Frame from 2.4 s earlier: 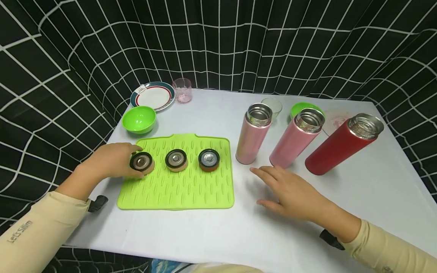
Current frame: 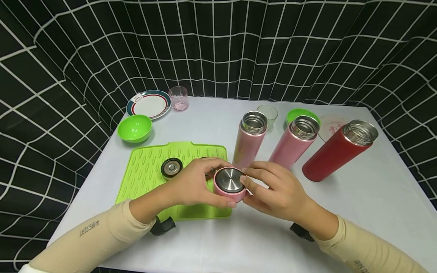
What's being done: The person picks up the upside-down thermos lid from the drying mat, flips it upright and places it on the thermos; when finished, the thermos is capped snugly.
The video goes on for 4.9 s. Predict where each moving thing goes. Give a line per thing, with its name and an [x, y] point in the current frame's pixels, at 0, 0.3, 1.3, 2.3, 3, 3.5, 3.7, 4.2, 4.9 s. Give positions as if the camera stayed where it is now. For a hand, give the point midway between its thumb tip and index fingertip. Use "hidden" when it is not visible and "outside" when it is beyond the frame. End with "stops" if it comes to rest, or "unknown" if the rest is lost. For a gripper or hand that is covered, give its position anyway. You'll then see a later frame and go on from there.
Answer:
pink thermos lid with steel top: [230, 184] [228, 152] [256, 118] stops
left hand: [239, 187] [237, 157] [263, 120] stops
right hand: [245, 185] [254, 162] [244, 146] stops

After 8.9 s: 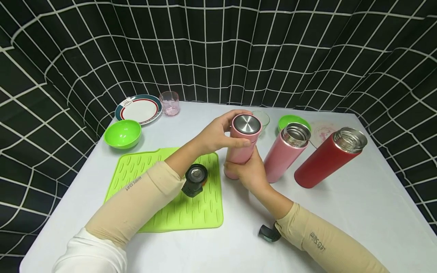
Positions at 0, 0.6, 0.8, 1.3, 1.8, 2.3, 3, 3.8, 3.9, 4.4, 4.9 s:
pink thermos lid with steel top: hidden hidden hidden [160, 179] [162, 175] [169, 171] [232, 205] [236, 194] [236, 194] [231, 187] [219, 175]
left hand: [254, 128] [254, 128] [245, 123] [186, 143] [168, 177] [174, 175] [235, 204] [242, 199] [243, 199] [236, 191] [225, 180]
right hand: [237, 153] [242, 155] [244, 160] [247, 188] [244, 199] [242, 196] [235, 201] [244, 196] [245, 197] [270, 184] [278, 155]

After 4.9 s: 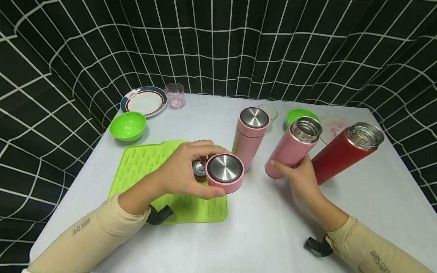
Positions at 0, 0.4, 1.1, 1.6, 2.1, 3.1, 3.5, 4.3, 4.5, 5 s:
pink thermos lid with steel top: [225, 172] [223, 159] [275, 171] [277, 176] stops
pink thermos bottle: [292, 149] [284, 161] [260, 198] stops
left hand: [232, 177] [230, 164] [278, 174] [282, 181] [281, 181] [280, 177] [281, 175] [284, 178] stops
right hand: [287, 151] [274, 170] [252, 197] [252, 205] stops

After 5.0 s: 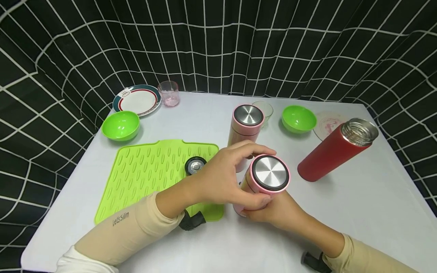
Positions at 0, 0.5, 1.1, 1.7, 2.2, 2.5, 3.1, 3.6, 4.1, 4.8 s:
pink thermos lid with steel top: [268, 175] [268, 176] [267, 175] [268, 174] [268, 174] [269, 176] [268, 175] [268, 175] [268, 174] [302, 145]
pink thermos bottle: [255, 195] [255, 196] [255, 195] [256, 195] [255, 195] [256, 197] [255, 196] [256, 196] [255, 197] [283, 166]
left hand: [276, 177] [275, 178] [276, 176] [275, 178] [277, 176] [279, 177] [278, 179] [280, 178] [277, 177] [211, 152]
right hand: [247, 206] [247, 206] [246, 206] [248, 206] [248, 205] [248, 203] [248, 204] [249, 203] [250, 205] [274, 175]

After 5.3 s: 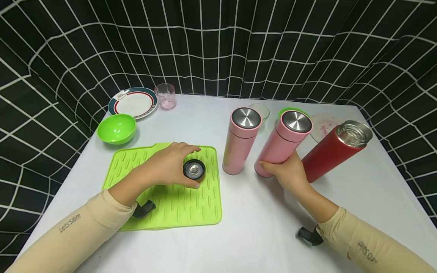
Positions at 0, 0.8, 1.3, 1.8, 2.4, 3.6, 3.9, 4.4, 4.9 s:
red thermos lid with steel top: [194, 171] [194, 170] [216, 190] [233, 211] [239, 191] [224, 175] [226, 174] [269, 178] [274, 181]
red thermos bottle: [333, 151] [333, 151] [333, 151] [333, 151] [333, 151] [329, 156] [305, 185] [255, 206] [255, 207]
left hand: [204, 167] [199, 174] [220, 193] [239, 214] [244, 194] [233, 176] [235, 175] [275, 181] [281, 183]
right hand: [273, 155] [289, 169] [249, 200] [240, 209] [255, 192] [318, 166] [292, 194] [252, 209] [248, 209]

